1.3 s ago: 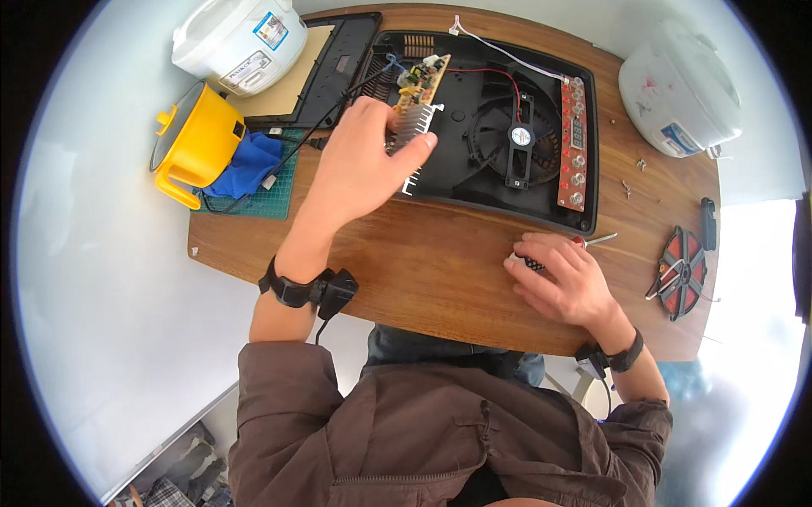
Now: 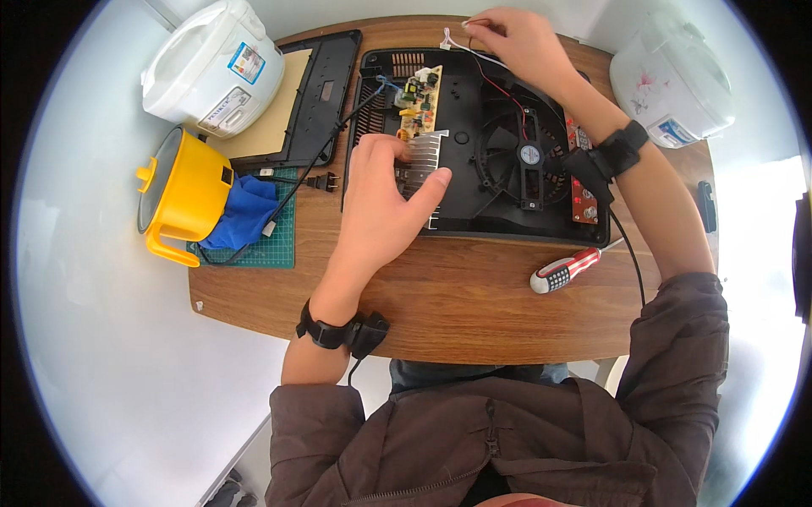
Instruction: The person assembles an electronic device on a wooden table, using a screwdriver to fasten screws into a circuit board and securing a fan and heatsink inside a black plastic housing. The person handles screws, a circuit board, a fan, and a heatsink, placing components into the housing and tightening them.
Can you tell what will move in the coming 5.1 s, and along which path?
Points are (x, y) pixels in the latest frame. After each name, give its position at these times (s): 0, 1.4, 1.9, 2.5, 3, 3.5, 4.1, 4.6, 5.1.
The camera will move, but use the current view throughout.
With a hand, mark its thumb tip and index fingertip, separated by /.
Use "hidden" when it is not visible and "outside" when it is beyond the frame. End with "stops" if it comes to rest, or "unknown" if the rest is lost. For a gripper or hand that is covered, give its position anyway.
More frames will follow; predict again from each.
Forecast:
circuit board with heatsink: (420, 134) (430, 132) (440, 126) (445, 123) (448, 126) (446, 130) stops
black power cord: (325, 147) (325, 147) (325, 147) (311, 146) (268, 149) (281, 140) (285, 135) stops
red and black fan wire: (491, 81) (523, 70) stops
left hand: (437, 175)/(405, 157) (473, 166)/(427, 141) (476, 161)/(439, 137) (335, 133)/(326, 126) (329, 81)/(334, 70) (333, 81)/(340, 69) (346, 78)/(356, 65) stops
right hand: (470, 31)/(470, 25) (611, 134)/(602, 94) (466, 126)/(464, 110) (470, 110)/(468, 111) (466, 115)/(464, 117) (466, 120)/(464, 120) (470, 123)/(469, 124) stops

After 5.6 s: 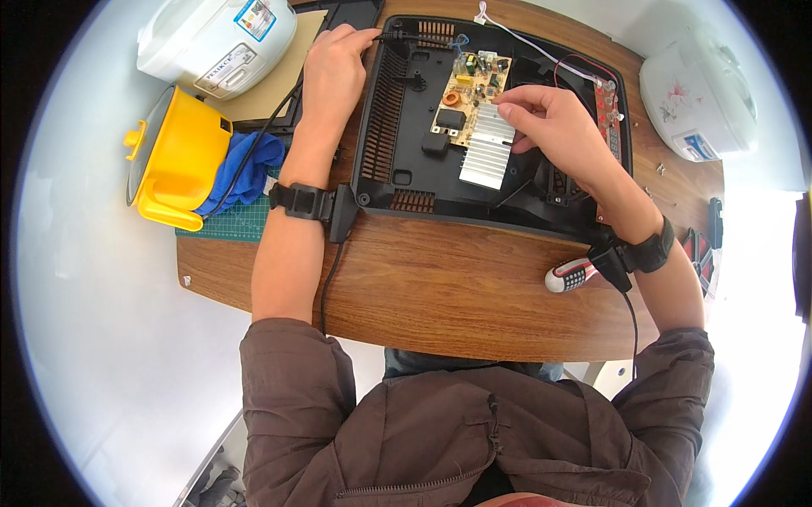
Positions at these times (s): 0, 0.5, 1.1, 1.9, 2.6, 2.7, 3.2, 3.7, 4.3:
black power cord: (297, 89) (298, 93) (296, 99) (296, 104) (289, 110) stops
left hand: (355, 42)/(376, 30) (363, 45)/(375, 37) (360, 39)/(377, 23) (354, 50)/(390, 26) (361, 46)/(380, 11) (357, 41)/(375, 4) (367, 48)/outside (369, 52)/(397, 14) (364, 52)/(387, 4)
right hand: (499, 106)/(496, 105) (500, 109)/(497, 112) (508, 114)/(504, 109) (500, 153)/(509, 109) (489, 181)/(490, 104) (494, 180)/(491, 103) (492, 175)/(499, 95) stops

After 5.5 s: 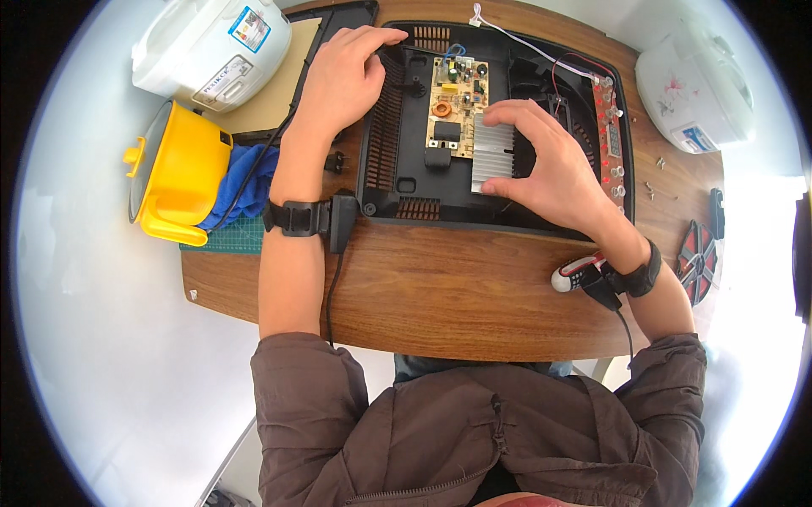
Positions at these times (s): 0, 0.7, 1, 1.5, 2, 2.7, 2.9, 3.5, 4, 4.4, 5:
black power cord: (291, 115) (319, 94) stops
left hand: (369, 57)/(400, 36) (393, 78)/(410, 48) (397, 89)/(413, 45) (421, 157)/(434, 64) (406, 190)/(433, 71) (409, 184)/(430, 72) (409, 183)/(429, 73) (413, 177)/(431, 73) stops
right hand: (491, 182)/(492, 123) (493, 177)/(487, 115) (494, 179)/(489, 122) (498, 189)/(492, 127) (508, 188)/(491, 115) (510, 192)/(491, 122) (509, 191)/(490, 118) (508, 186)/(493, 98) (511, 193)/(499, 82) (513, 182)/(495, 82) (514, 182)/(492, 92)

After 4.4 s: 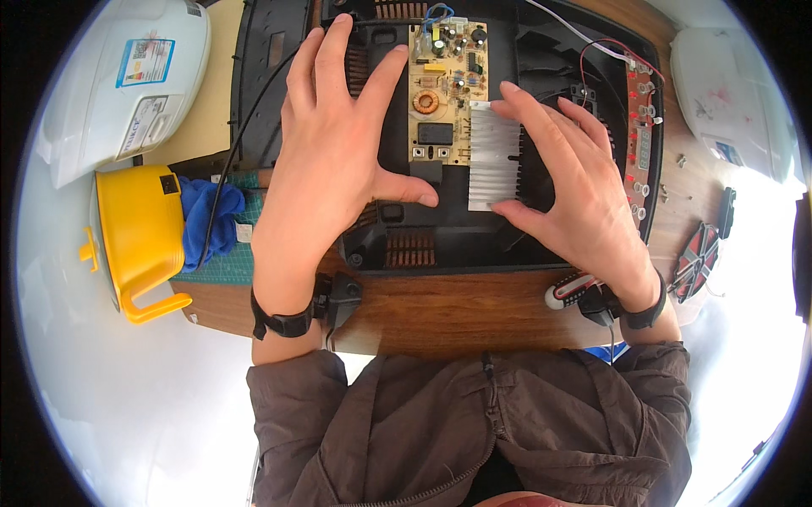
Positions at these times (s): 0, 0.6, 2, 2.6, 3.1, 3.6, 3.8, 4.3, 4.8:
left hand: (398, 182)/(408, 54) (395, 183)/(411, 55) (399, 150)/(426, 54) (401, 152)/(426, 51) (396, 151)/(437, 73) (405, 149)/(439, 74) (407, 131)/(436, 73) (409, 131)/(437, 73) (415, 123)/(430, 63)
right hand: (517, 197)/(505, 84) (517, 198)/(501, 96) (519, 201)/(497, 117) (519, 203)/(494, 121) (518, 203)/(494, 115) (518, 201)/(495, 110) (518, 195)/(495, 104) stops

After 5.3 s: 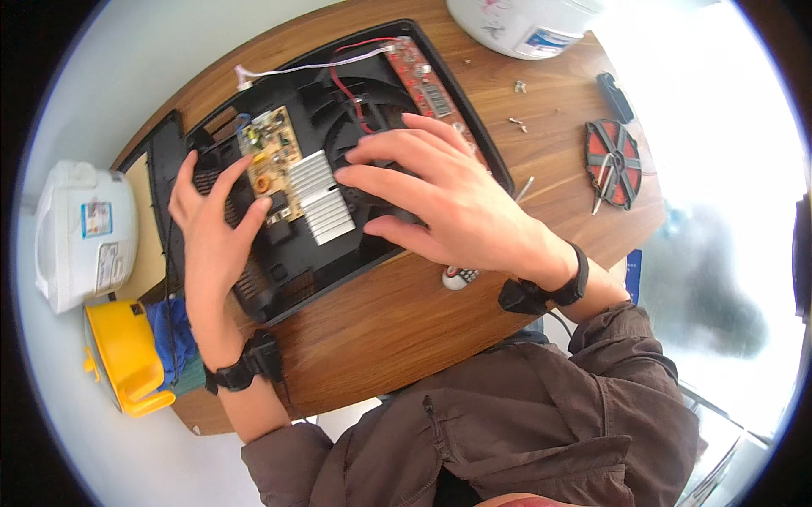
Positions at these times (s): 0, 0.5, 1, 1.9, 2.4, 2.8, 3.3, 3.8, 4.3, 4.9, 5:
small silver screw: (518, 123) (518, 123) (518, 123) (516, 123) (524, 115) (531, 121) (527, 120) (544, 114) (492, 164) (397, 187) (393, 204)
left hand: (254, 204)/(245, 159) (242, 209)/(232, 166) stops
right hand: (383, 218)/(358, 171) (559, 130)/(557, 122) (527, 127)/(523, 119) (525, 121)/(528, 115) (576, 108)/(576, 104) (545, 122)/(543, 114) (537, 120)/(534, 114) (551, 121)/(547, 107) (507, 165)/(505, 155) (406, 193)/(412, 164) (400, 206)/(407, 174)

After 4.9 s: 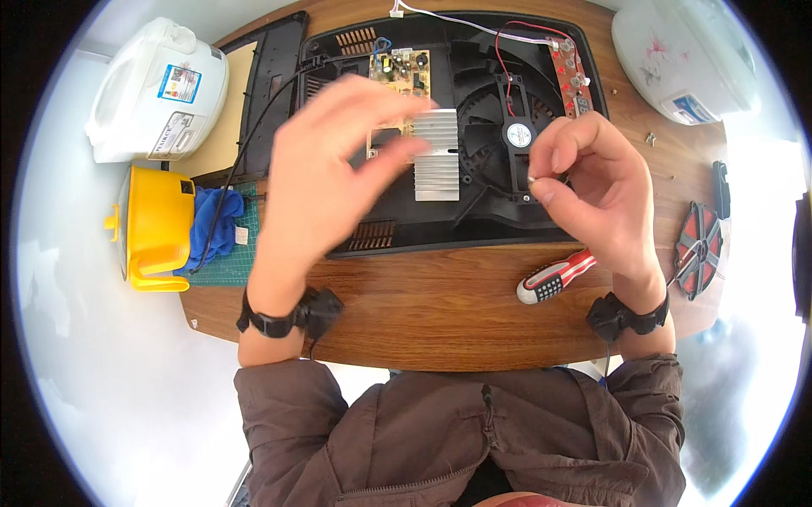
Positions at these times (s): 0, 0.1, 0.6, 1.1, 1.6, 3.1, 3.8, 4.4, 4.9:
stars-and-stripes screwdriver: (563, 273) (563, 273) (563, 273) (563, 274) (720, 192) (612, 117) (519, 68) (411, 79) (405, 109)
small silver screw: (530, 180) (523, 194) (416, 138) (360, 69) (414, 111) (421, 102) (398, 123) (395, 151) (392, 154)
left hand: (411, 149)/(421, 104) (464, 198)/(486, 163) (404, 143)/(404, 131) (310, 93)/(337, 69) (394, 115)/(409, 107) (403, 105)/(414, 97) (376, 127)/(379, 115) (383, 147)/(379, 144) (378, 149)/(380, 150)
right hand: (535, 190)/(557, 165) (527, 200)/(550, 173) (532, 242)/(539, 202) (561, 296)/(538, 274) (780, 249)/(777, 180) (689, 162)/(698, 115) (564, 74)/(594, 4) (426, 110)/(388, 15) (427, 154)/(374, 55)

